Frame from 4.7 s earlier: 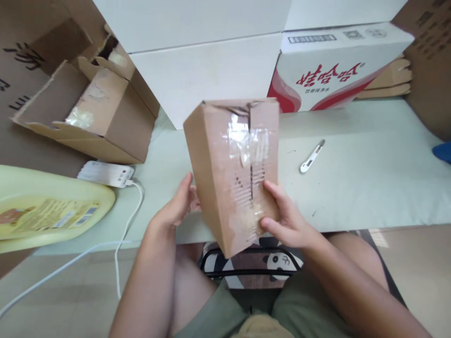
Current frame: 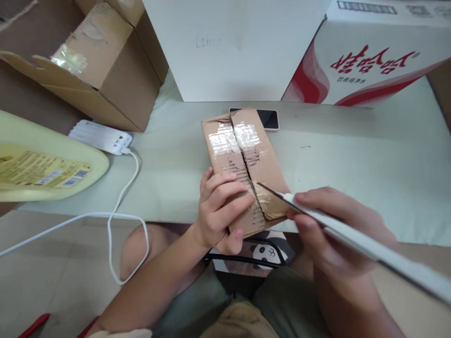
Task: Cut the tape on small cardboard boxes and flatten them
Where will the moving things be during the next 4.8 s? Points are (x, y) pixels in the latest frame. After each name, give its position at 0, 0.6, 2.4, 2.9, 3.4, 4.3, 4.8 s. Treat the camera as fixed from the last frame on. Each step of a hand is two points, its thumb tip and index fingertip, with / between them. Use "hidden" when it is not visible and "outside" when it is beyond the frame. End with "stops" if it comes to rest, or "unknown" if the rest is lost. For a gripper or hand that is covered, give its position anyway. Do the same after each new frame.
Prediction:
small taped cardboard box: (243, 169) (254, 170) (237, 170) (243, 169) (243, 170) (244, 170) (220, 173)
white utility knife: (352, 239) (307, 262) hidden hidden (358, 279) (372, 228) (302, 217)
left hand: (241, 231)/(255, 201) (240, 233)/(252, 204) (235, 232)/(247, 198) (237, 231)/(254, 200) (238, 232)/(254, 200) (236, 230)/(252, 201) (214, 213)/(237, 187)
right hand: (284, 217)/(290, 208) (263, 210)/(263, 220) unknown

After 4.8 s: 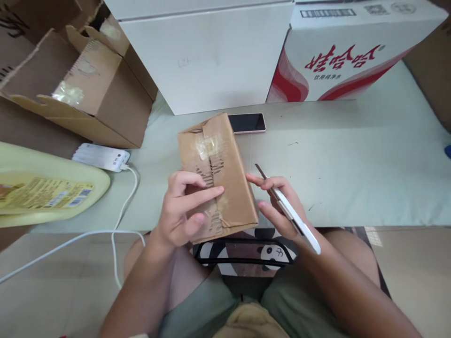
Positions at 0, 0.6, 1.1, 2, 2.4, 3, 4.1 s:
small taped cardboard box: (217, 178) (226, 163) (249, 182) (224, 180) (221, 179) (231, 190) (243, 167)
white utility knife: (290, 211) (300, 199) (331, 231) (307, 193) (289, 173) (287, 162) hidden
left hand: (203, 216)/(224, 189) (176, 193)/(192, 172) unknown
right hand: (255, 203)/(260, 190) (268, 187)/(274, 178) (276, 208)/(291, 196) (278, 179)/(287, 169) (292, 175)/(284, 162) (270, 172)/(266, 170) (321, 158)/(308, 163)

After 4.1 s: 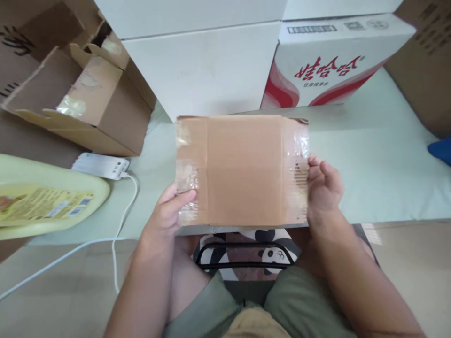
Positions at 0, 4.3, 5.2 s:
small taped cardboard box: (242, 171) (216, 147) (363, 90)
right hand: (314, 160)/(303, 165) (291, 188)/(280, 189) unknown

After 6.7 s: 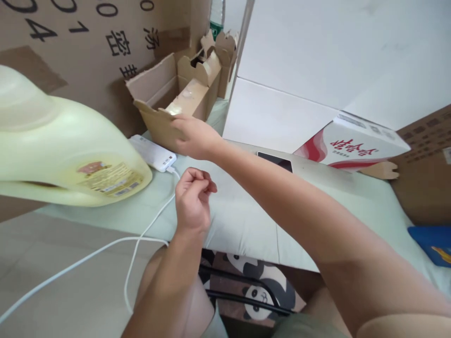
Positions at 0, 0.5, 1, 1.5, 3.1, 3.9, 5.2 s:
small taped cardboard box: (173, 103) (239, 166) (254, 222) (248, 219) (250, 184) (228, 220) (257, 242)
white utility knife: (299, 221) (299, 221) (299, 221) (299, 221) (299, 221) (299, 221) (367, 236)
left hand: (209, 183)/(201, 184) (182, 175)/(175, 174) (238, 175)/(237, 161) (264, 184)/(249, 182) (243, 177)/(245, 193) (251, 189)/(250, 172) (271, 205)/(259, 179)
right hand: (178, 138)/(173, 135) (292, 192)/(310, 184) (349, 258)/(346, 266) (319, 234)/(338, 225) (311, 243)/(301, 213) (314, 249)/(286, 231) (389, 247)/(348, 221)

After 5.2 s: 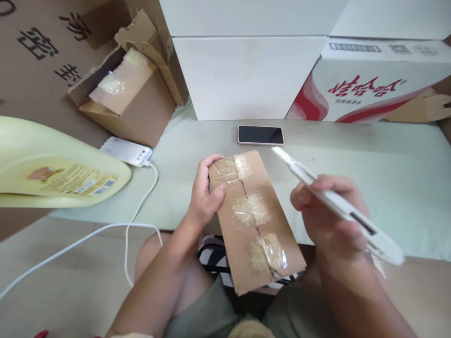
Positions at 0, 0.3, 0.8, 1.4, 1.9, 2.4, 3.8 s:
small taped cardboard box: (255, 221) (261, 227) (260, 229) (260, 234) (260, 236) (260, 235) (260, 239)
white utility knife: (338, 207) (294, 214) (289, 221) (303, 237) (307, 244) (339, 259) (289, 208)
left hand: (226, 184)/(219, 158) (233, 189)/(227, 162) (233, 188)/(228, 163) (235, 188)/(235, 165) (234, 189)/(237, 167) (233, 188)/(235, 167) (227, 190)/(241, 172)
right hand: (346, 220)/(307, 191) (272, 210)/(271, 194) (271, 208)/(265, 201) (281, 218)/(275, 216) (285, 221)/(280, 222) (299, 230)/(291, 229) (270, 203)/(267, 190)

